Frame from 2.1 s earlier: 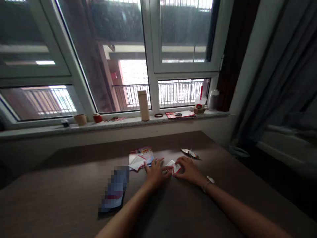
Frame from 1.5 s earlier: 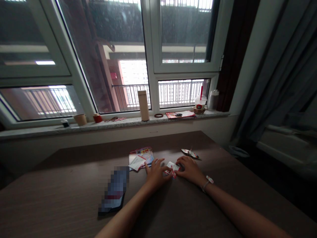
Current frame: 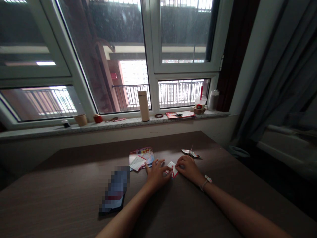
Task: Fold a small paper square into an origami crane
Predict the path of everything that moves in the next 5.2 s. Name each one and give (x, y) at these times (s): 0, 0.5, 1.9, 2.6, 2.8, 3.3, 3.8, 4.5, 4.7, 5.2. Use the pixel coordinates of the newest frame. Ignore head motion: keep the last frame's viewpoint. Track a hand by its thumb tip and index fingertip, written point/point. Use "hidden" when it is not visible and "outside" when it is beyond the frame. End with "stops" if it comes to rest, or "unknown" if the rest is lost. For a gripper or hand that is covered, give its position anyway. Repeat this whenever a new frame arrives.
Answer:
right hand: (176, 166)/(176, 167) (177, 166)/(175, 163) (179, 167)/(171, 161) (178, 167)/(172, 160) (178, 167)/(173, 162) (178, 167)/(173, 161) (178, 167)/(175, 164) (175, 167)/(175, 165) (175, 169)/(175, 165) (175, 176)/(175, 165)

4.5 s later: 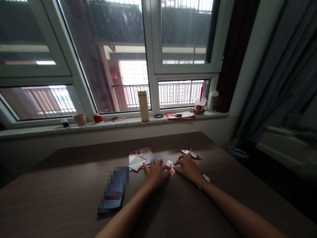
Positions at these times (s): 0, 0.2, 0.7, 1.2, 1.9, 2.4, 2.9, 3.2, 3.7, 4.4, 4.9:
right hand: (174, 167)/(174, 165) (175, 170)/(174, 165) (174, 176)/(174, 165) (174, 170)/(175, 164) (175, 162)/(175, 162) (175, 165)/(172, 163) (174, 168)/(170, 166) (175, 168)/(171, 166) (177, 170)/(170, 167) (174, 172)/(170, 170) (175, 168)/(173, 168)

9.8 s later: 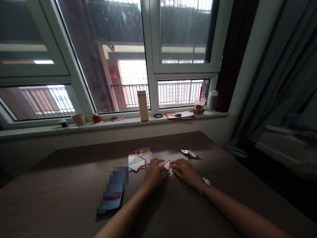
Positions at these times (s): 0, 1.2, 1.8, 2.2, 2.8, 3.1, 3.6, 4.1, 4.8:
right hand: (172, 170)/(168, 168) (173, 167)/(170, 166) (173, 170)/(170, 167) (173, 170)/(171, 167) (173, 172)/(173, 168) (174, 171)/(173, 170) (174, 167)/(175, 167) stops

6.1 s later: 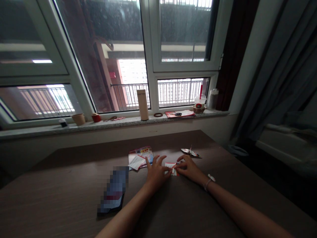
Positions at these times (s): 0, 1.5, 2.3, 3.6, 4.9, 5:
right hand: (177, 169)/(175, 169) (177, 162)/(177, 162) (179, 160)/(178, 161) (177, 163)/(175, 163) (174, 165)/(175, 164) (174, 163)/(175, 164)

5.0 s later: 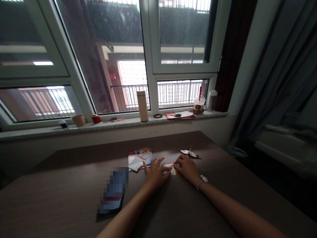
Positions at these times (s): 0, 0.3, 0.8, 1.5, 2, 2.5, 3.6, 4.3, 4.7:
right hand: (174, 164)/(175, 165) (173, 164)/(175, 165) (174, 168)/(175, 165) (172, 170)/(175, 165) (172, 173)/(175, 165) (174, 170)/(175, 165) (176, 163)/(176, 163) (173, 168)/(172, 168) (173, 167)/(174, 165)

